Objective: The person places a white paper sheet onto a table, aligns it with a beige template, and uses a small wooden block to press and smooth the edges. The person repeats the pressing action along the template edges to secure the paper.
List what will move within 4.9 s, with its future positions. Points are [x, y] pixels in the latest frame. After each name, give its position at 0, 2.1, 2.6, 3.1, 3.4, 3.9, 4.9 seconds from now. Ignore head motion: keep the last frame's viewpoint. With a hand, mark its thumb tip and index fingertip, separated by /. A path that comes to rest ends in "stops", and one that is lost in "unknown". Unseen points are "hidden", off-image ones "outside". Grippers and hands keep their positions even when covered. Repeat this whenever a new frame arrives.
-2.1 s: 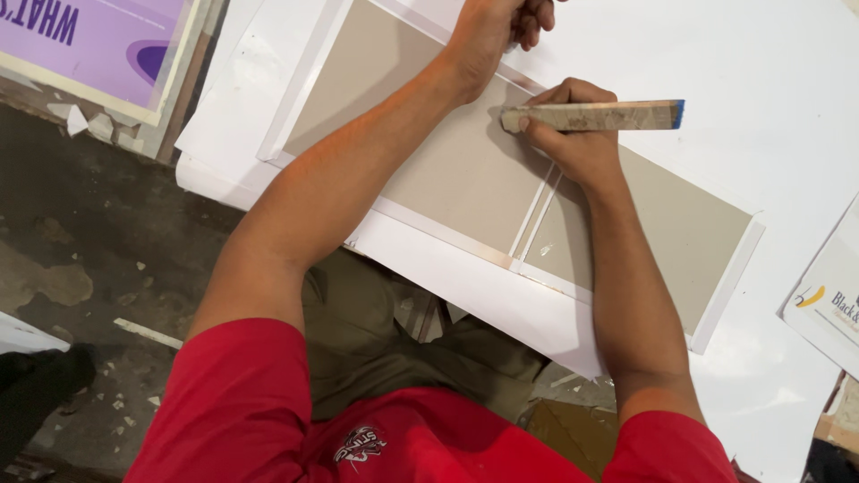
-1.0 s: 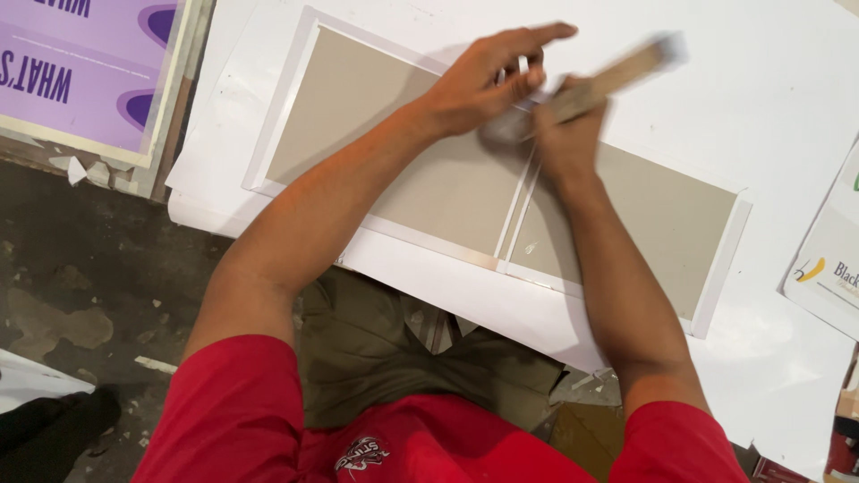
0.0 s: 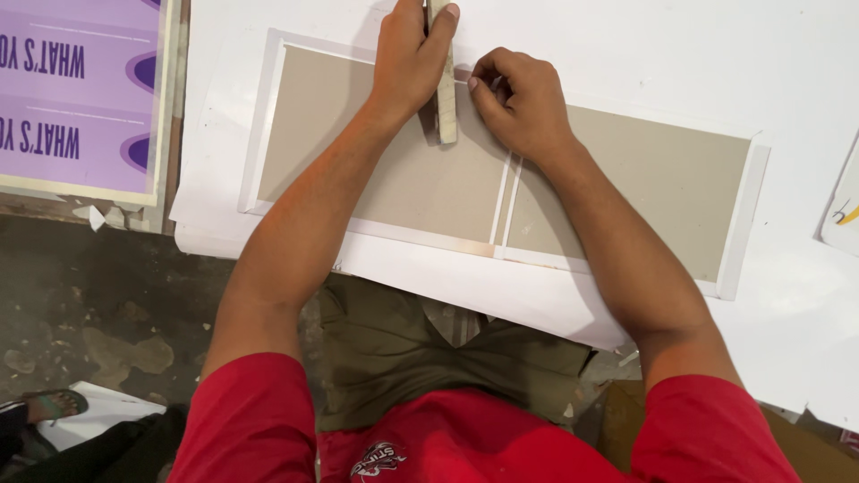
small flat wooden block with blue tip: [443, 67] hidden hidden [432, 82] [438, 62] [446, 56] [453, 54]

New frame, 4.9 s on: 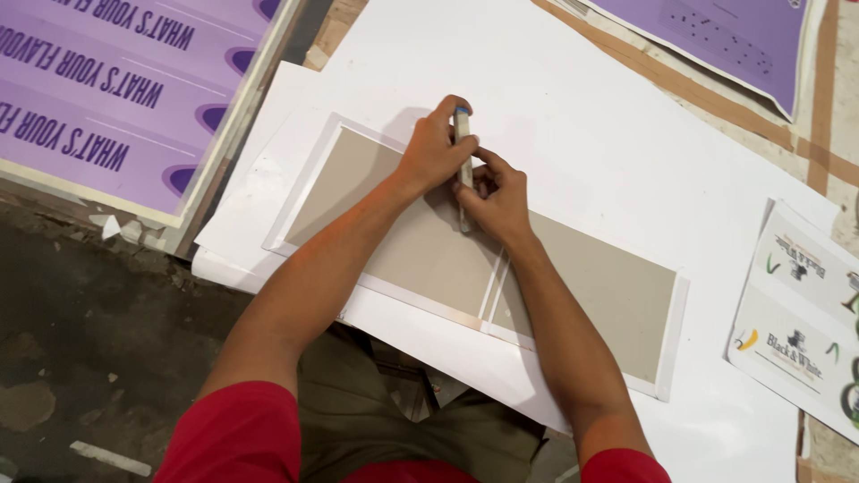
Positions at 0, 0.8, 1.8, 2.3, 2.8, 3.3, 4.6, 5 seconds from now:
small flat wooden block with blue tip: [464, 168] [462, 178] [453, 189] [458, 178] [449, 193] [444, 201] stops
left hand: [475, 136]/[468, 110] [428, 85]/[425, 114] [425, 85]/[432, 108] [425, 88]/[429, 108] [425, 88]/[426, 112] [425, 88]/[429, 111] [427, 88]/[426, 119] [427, 90]/[423, 121]
right hand: [459, 187]/[468, 151] [460, 186]/[465, 161] [444, 194]/[449, 175] [453, 181]/[457, 161] [443, 196]/[441, 175] [439, 198]/[438, 178] stops

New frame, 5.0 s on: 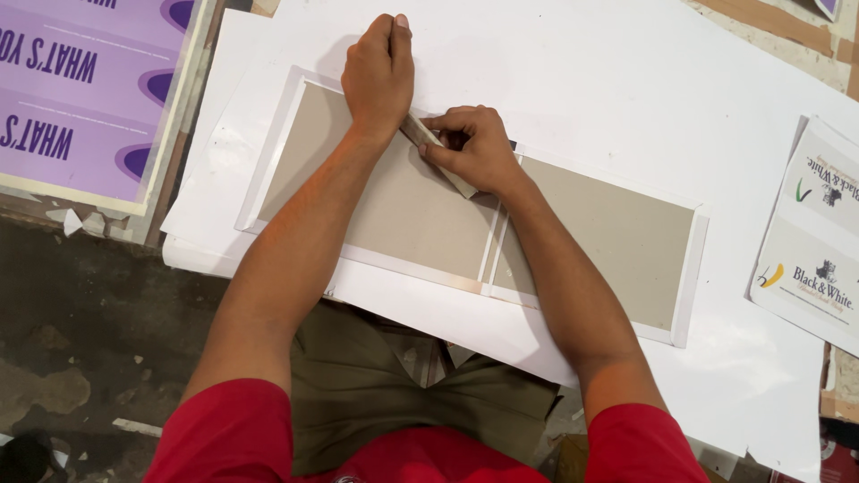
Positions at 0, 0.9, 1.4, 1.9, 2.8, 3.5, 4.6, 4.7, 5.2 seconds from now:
left hand: [398, 19]/[398, 59] [399, 20]/[399, 60] [401, 20]/[401, 60] [401, 20]/[399, 60] [408, 13]/[409, 52] stops

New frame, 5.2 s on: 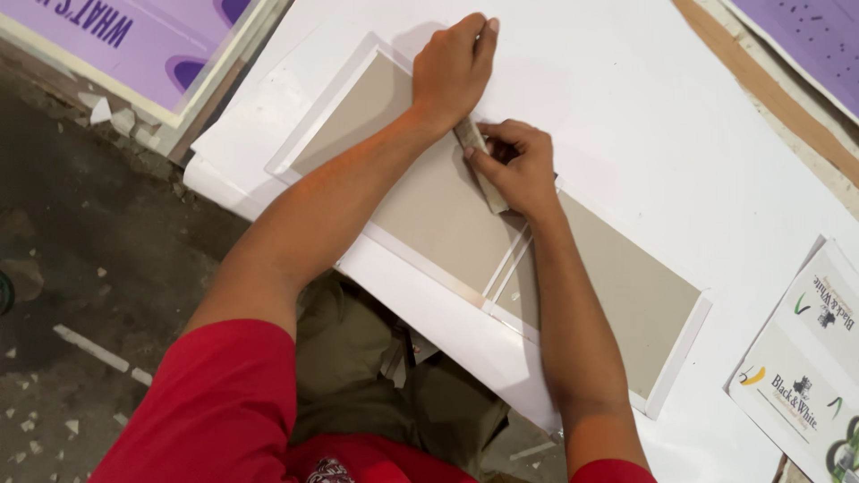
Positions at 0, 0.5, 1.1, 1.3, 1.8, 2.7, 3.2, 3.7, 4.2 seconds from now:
small flat wooden block with blue tip: [475, 157] [474, 150] [477, 160] [481, 157] [479, 159] [491, 153] [494, 150] [487, 154] [485, 155]
left hand: [494, 22]/[482, 57] [506, 51]/[489, 53] [501, 49]/[491, 53] [500, 50]/[490, 56] [498, 53]/[492, 56] [506, 53]/[498, 60] [507, 51]/[498, 55] [507, 58]/[500, 63] [504, 61]/[497, 67]

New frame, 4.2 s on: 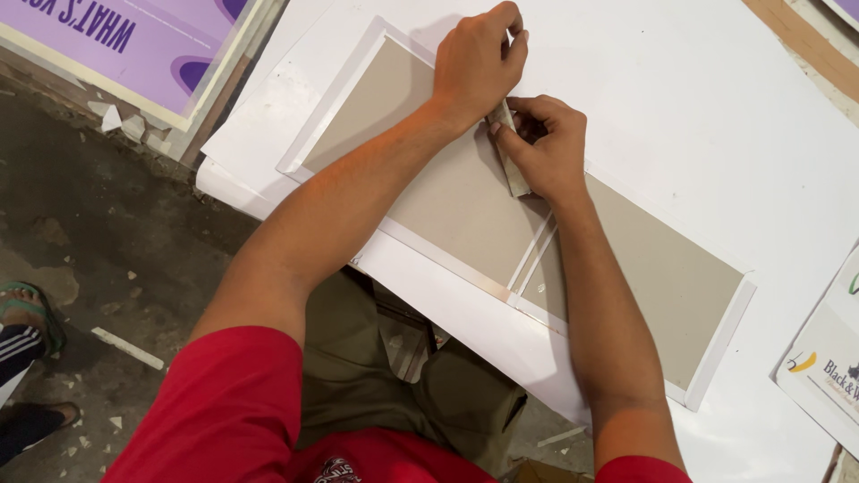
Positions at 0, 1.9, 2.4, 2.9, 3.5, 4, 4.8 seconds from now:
small flat wooden block with blue tip: [503, 138] [469, 154] [469, 154] [469, 154] [483, 128] [490, 121] [494, 126]

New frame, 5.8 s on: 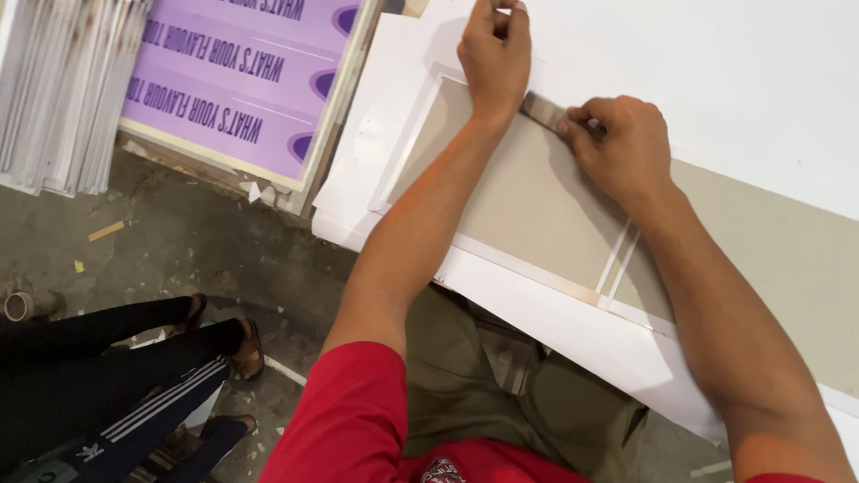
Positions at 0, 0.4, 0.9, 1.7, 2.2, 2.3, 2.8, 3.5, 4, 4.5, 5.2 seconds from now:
left hand: [518, 7]/[517, 13] [518, 4]/[518, 6] [524, 5]/[526, 8] [530, 4]/[528, 5] [532, 7]/[531, 6] [532, 6]/[531, 7] [535, 8]/[532, 10] [536, 12]/[534, 13] [538, 16]/[537, 16] stops

